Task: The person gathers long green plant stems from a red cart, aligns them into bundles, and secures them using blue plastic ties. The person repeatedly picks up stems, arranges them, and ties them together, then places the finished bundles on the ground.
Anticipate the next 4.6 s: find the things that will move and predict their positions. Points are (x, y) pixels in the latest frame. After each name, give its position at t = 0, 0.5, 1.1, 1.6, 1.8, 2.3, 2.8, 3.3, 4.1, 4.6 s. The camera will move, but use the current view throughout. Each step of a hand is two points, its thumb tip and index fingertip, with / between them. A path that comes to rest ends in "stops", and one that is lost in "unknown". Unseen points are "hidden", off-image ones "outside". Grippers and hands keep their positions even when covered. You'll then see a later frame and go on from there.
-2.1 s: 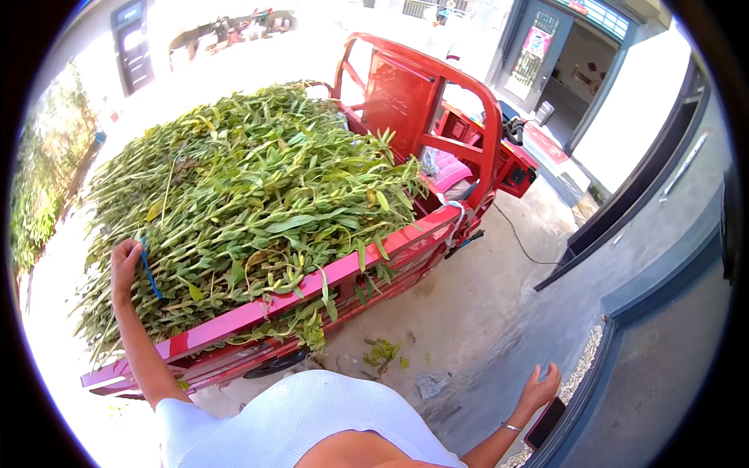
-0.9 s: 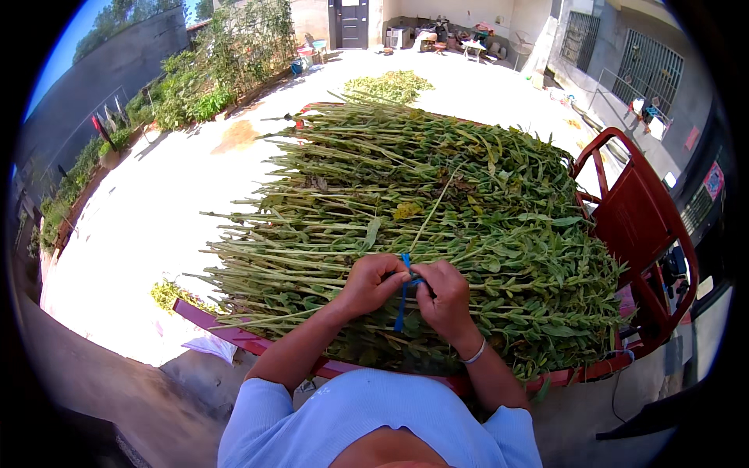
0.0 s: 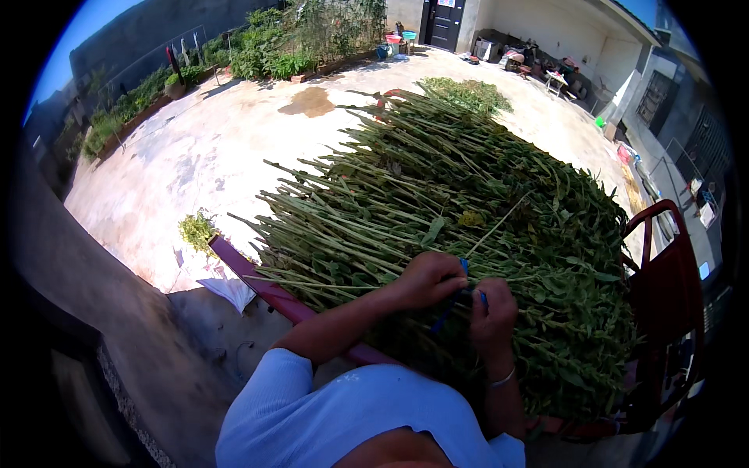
blue plastic tie: (461, 290) (447, 306) (460, 269) (453, 290) stops
left hand: (462, 284)/(458, 281) (463, 284)/(460, 279) (464, 289)/(462, 283) (453, 286)/(450, 281) (454, 291)/(455, 285) (446, 287)/(453, 283) (449, 290)/(455, 286) (445, 288)/(445, 288) stops
right hand: (474, 291)/(478, 290) (465, 297)/(471, 275) (464, 298)/(470, 288) (467, 292)/(471, 292) (476, 290)/(480, 291) (472, 294)/(478, 295) (468, 294)/(472, 288) (455, 297)/(467, 270) (455, 293)/(462, 284) (460, 296)/(463, 276)

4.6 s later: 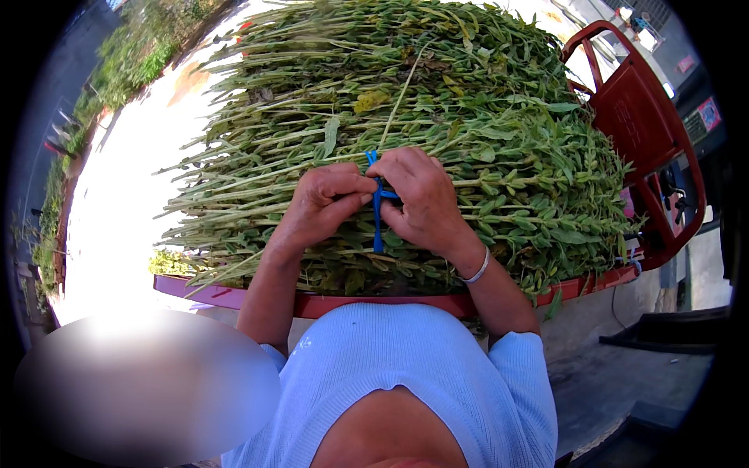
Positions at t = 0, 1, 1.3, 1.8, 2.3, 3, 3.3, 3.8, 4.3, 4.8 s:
blue plastic tie: (378, 194) (377, 197) (385, 194) (384, 193) (387, 199) (392, 212) (385, 194) (394, 184) (446, 70) (377, 164)
large bundle of green stems: (380, 201) (380, 201) (380, 201) (380, 201) (380, 201) (380, 201) (390, 207) (393, 190) (406, 94) (387, 187)
left hand: (362, 198)/(371, 193) (365, 197)/(375, 193) (370, 195)/(377, 189) (367, 195)/(371, 189) (352, 183)/(360, 178) (404, 159)/(392, 178) (378, 228)/(371, 224) (399, 230)/(395, 224) (412, 86)/(420, 93) (373, 185)/(379, 188)
right hand: (388, 197)/(377, 173) (385, 197)/(385, 185) (392, 192)/(390, 183) (404, 205)/(403, 191) (421, 238)/(428, 238) (432, 193)/(416, 218) (397, 186)/(414, 205) (388, 163)/(413, 177) outside/(467, 47) (354, 126)/(366, 144)

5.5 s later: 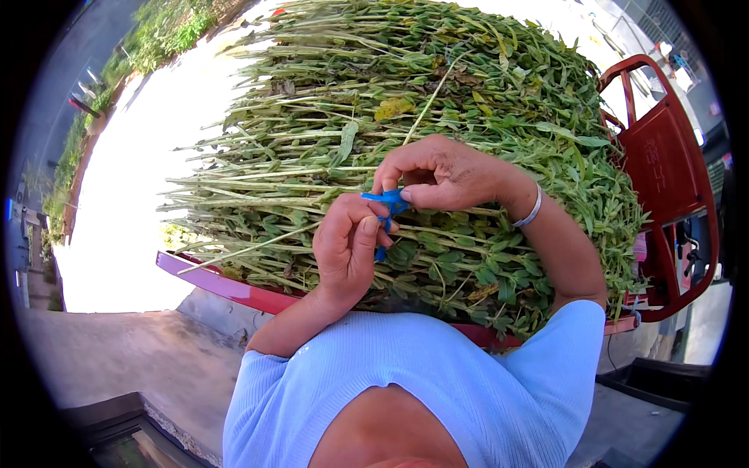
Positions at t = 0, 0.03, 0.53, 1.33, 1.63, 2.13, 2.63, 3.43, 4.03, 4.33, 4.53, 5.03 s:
blue plastic tie: (390, 204) (392, 206) (407, 268) (419, 338) (388, 311) stops
handful of green stems: hidden hidden hidden (418, 56) (421, 65) (422, 71) (430, 66) (421, 41) (377, 41) outside outside outside
left hand: (371, 221)/(374, 217) (374, 223)/(374, 217) (393, 280)/(394, 250) (396, 324)/(413, 305) (393, 324)/(419, 292) (287, 138)/(290, 82) (341, 64)/(334, 58) (316, 78)/(316, 73) (323, 88)/(323, 85) (325, 86)/(326, 72) (340, 32)/(330, 7) outside
right hand: (405, 197)/(391, 195) (408, 201)/(391, 197) (410, 129)/(415, 135) (438, 78)/(436, 46) (448, 101)/(446, 63) (445, 96)/(455, 72) (506, 108)/(519, 102) (506, 33)/(503, 28) (410, 48)/(423, 22) (435, 14)/outside (456, 1)/outside (462, 25)/outside

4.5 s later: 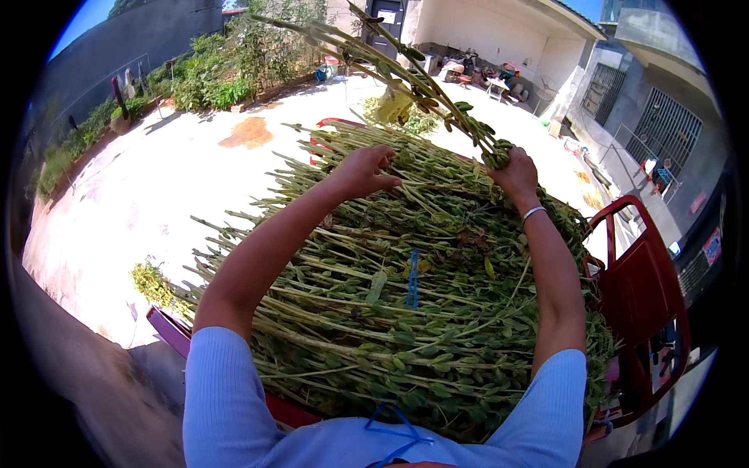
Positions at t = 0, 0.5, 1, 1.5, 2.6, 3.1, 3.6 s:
handful of green stems: (439, 99) (416, 134) (400, 185) (398, 204) (411, 192) (413, 197) (397, 183)
thin stem scrap: hidden hidden hidden hidden (361, 219) (291, 231) hidden
left hand: (394, 184)/(390, 154) (345, 100)/(341, 94) (340, 166)/(331, 149) (342, 208)/(335, 167) (329, 149)/(334, 136) (323, 154)/(328, 133) (341, 170)/(347, 151)
right hand: (488, 170)/(505, 158) (489, 194)/(503, 147) (483, 217)/(475, 198) (485, 230)/(471, 202) (349, 213)/(344, 223) (331, 243)/(340, 242) (465, 200)/(474, 190)

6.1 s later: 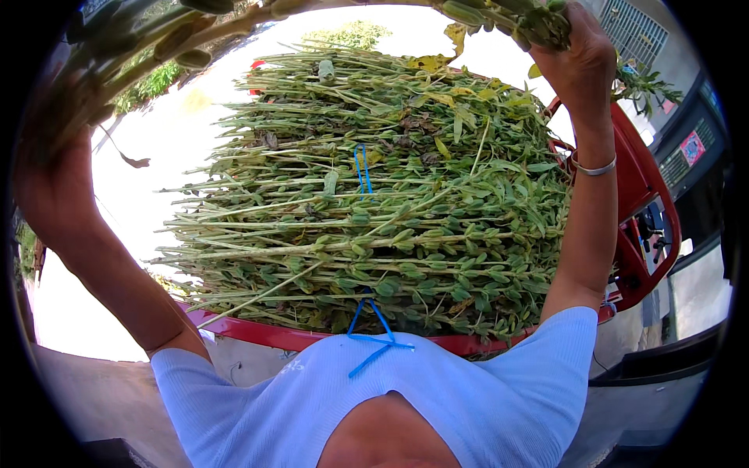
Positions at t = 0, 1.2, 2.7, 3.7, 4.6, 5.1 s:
blue plastic tie: (377, 336) (377, 336) (377, 336) (377, 336) (359, 170) (366, 177)
handful of green stems: (316, 6) (343, 216) (275, 222) (387, 216) hidden hidden
right hand: (528, 32)/(546, 7) (437, 232)/(429, 182) (137, 208)/(138, 206) (624, 351)/(635, 330) (345, 150)/(347, 158) (377, 201)/(374, 192)

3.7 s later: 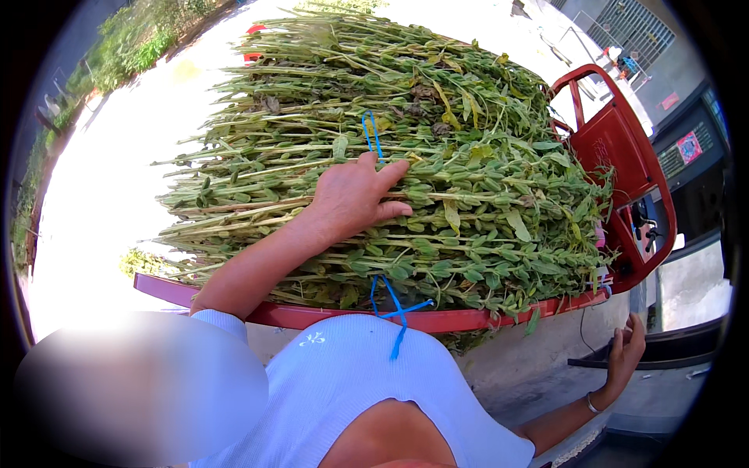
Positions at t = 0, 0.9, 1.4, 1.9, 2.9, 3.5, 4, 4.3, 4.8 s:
blue plastic tie: (396, 309) (369, 138) (382, 146) (394, 117) (397, 134) (386, 187) (379, 194) (376, 195) (375, 203)
large bundle of green stems: (386, 222) (386, 222) (386, 222) (386, 222) (388, 176) (400, 207) stops
left hand: (408, 210)/(404, 161) (335, 121)/(345, 119) (381, 142)/(384, 146) (388, 131)/(388, 144) (388, 123)/(389, 120) (384, 204)/(398, 197) (390, 208)/(401, 201) (381, 205)/(390, 197) (378, 204)/(378, 202)
right hand: (620, 333)/(631, 314) (355, 117)/(357, 125) (400, 172)/(398, 162) (387, 317)/(387, 310) (399, 126)/(403, 128) (401, 174)/(401, 180) (377, 179)/(382, 178) (375, 170)/(373, 169) (400, 219)/(405, 197)

